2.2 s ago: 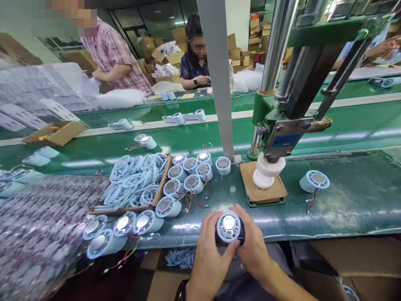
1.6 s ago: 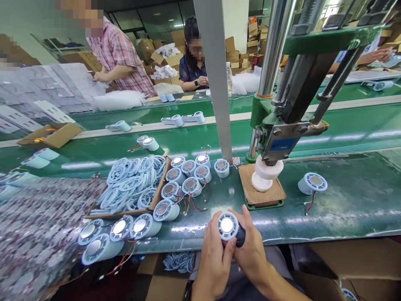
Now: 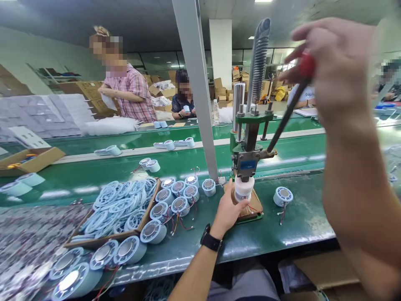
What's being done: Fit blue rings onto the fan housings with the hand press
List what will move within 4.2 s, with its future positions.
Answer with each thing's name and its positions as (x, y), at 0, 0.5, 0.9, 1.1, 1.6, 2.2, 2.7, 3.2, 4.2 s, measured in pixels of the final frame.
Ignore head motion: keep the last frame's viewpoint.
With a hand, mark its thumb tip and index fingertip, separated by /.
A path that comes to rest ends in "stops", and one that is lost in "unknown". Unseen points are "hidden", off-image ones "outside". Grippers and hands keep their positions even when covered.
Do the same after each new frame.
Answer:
blue fan housing with wires: (243, 191) (244, 193) (244, 193) (245, 194) (277, 196) (281, 195) stops
blue fan housing with wires: (209, 187) (209, 187) (209, 187) (209, 187) (209, 187) (215, 227) (212, 243) (213, 243) (214, 254)
blue spoked plastic ring: hidden hidden hidden hidden (194, 240) (191, 247) (212, 240) (212, 240) (213, 253)
left hand: (243, 196)/(236, 180) (218, 204)/(223, 201) (147, 206)/(157, 194) (118, 200)/(121, 205) (190, 234)/(200, 226) (191, 252)/(179, 235) (209, 249)/(201, 223) (213, 250)/(193, 230) (217, 262)/(179, 244)

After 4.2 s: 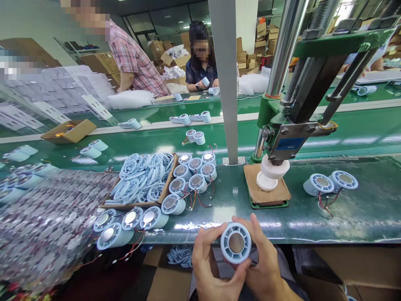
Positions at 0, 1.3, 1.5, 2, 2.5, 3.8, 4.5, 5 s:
blue fan housing with wires: (236, 243) (231, 227) (233, 226) (233, 221) (229, 224) (229, 219) (230, 216) (239, 223)
blue spoked plastic ring: (236, 242) (232, 227) (234, 225) (234, 219) (198, 261) hidden hidden hidden
blue spoked plastic ring: hidden hidden hidden hidden hidden hidden (198, 213) (213, 219)
left hand: (239, 251)/(198, 227) (235, 240)/(221, 212) (238, 237)/(229, 212) (238, 235)/(231, 210) (201, 265)/(194, 251) (155, 156)/(151, 151) (187, 203)/(197, 200) (214, 224)/(207, 209)
right hand: (234, 245)/(250, 214) (236, 232)/(232, 209) (241, 230)/(238, 205) (237, 227)/(236, 210) (227, 230)/(230, 210) (224, 228)/(224, 204) (226, 224)/(225, 206) (237, 230)/(235, 209)

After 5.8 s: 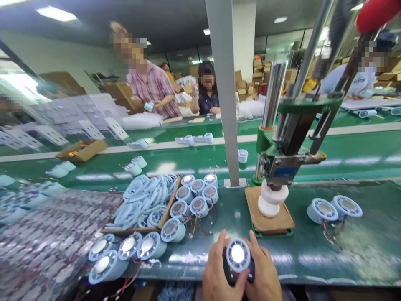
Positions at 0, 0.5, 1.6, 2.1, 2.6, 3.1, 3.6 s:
blue fan housing with wires: (238, 256) (238, 252) (232, 269) (232, 268) (262, 270) (269, 288) (263, 283)
blue spoked plastic ring: (238, 254) (238, 250) (232, 268) (232, 267) (262, 269) (269, 287) (263, 282)
left hand: (234, 263)/(222, 233) (239, 259)/(230, 235) (238, 279)/(227, 246) (234, 276)/(225, 242) (261, 286)/(259, 247) outside/(264, 260) (267, 291)/(259, 255)
right hand: (243, 261)/(251, 233) (245, 256)/(245, 233) (247, 277)/(256, 230) unknown

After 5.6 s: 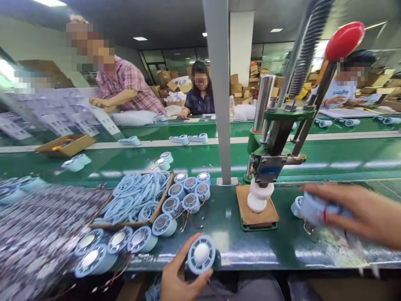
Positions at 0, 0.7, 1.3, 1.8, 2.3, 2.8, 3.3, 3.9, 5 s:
blue fan housing with wires: (201, 255) (198, 272) (213, 272) (213, 268) (213, 271) (214, 272) (217, 274) (219, 276) (219, 283)
blue spoked plastic ring: (201, 254) (198, 271) (213, 271) (213, 267) (213, 270) (214, 271) (217, 273) (219, 275) (219, 282)
pair of blue fan housings: (320, 208) (216, 192) (218, 203) stops
left hand: (206, 263)/(200, 238) (202, 287)/(196, 248) (218, 281)/(212, 249) (214, 273)/(208, 247) (215, 276)/(209, 251) (218, 276)/(209, 251) (220, 280)/(214, 255) (215, 280)/(212, 258) (222, 288)/(215, 259)
right hand: (300, 201)/(291, 189) (215, 199)/(216, 176) (208, 291)/(209, 239) (214, 253)/(202, 244) (204, 297)/(201, 245) (220, 253)/(202, 249) (211, 299)/(203, 253) (204, 286)/(204, 258) (219, 290)/(206, 251)

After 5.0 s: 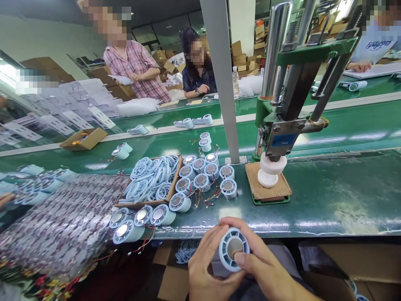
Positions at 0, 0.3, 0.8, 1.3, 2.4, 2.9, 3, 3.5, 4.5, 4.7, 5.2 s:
blue fan housing with wires: (234, 250) (222, 221) (227, 216) (228, 214) (238, 214) (242, 216) (243, 216) (242, 217) (245, 214) (244, 213) (241, 212)
blue spoked plastic ring: (234, 249) (222, 219) (227, 215) hidden hidden hidden hidden hidden hidden hidden hidden
blue spoked plastic ring: hidden hidden hidden hidden (175, 208) (219, 221) (228, 219) (232, 225) hidden hidden hidden
left hand: (237, 254)/(229, 230) (227, 228)/(220, 209) (230, 219)/(223, 201) (193, 235)/(189, 233) (172, 217)/(176, 213) (223, 222)/(213, 209) (231, 227)/(214, 205) (237, 241)/(214, 216) (143, 187)/(140, 186) (146, 177)/(140, 174) (201, 216)/(208, 215)
right hand: (234, 256)/(219, 223) (235, 244)/(222, 208) (235, 227)/(224, 203) (228, 222)/(225, 203) (242, 223)/(234, 202) (245, 226)/(242, 197) (246, 226)/(243, 195) (247, 227)/(244, 196) (246, 218)/(245, 196) (246, 217)/(242, 198) (253, 219)/(238, 202)

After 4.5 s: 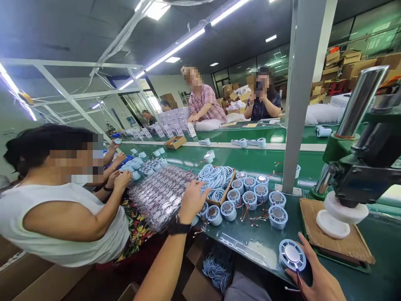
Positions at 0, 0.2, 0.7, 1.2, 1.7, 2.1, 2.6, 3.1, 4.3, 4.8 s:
blue spoked plastic ring: hidden hidden (245, 247) (278, 255) (279, 263) (274, 262) (272, 259) (290, 258) stops
left hand: (208, 187)/(206, 185) (210, 180)/(207, 177) (251, 231)/(256, 233) (270, 256)/(264, 231) (271, 277)/(263, 241) (276, 276)/(263, 242) (277, 271)/(264, 240) (290, 270)/(282, 245) (293, 272)/(290, 246) (291, 271)/(285, 241)
right hand: (293, 262)/(295, 234) (293, 261)/(291, 236) (306, 265)/(289, 236) (287, 267)/(280, 239) (290, 266)/(287, 256) (292, 267)/(280, 252) (285, 264)/(285, 230) (290, 264)/(311, 238) (292, 262)/(309, 238) (285, 263)/(296, 235)

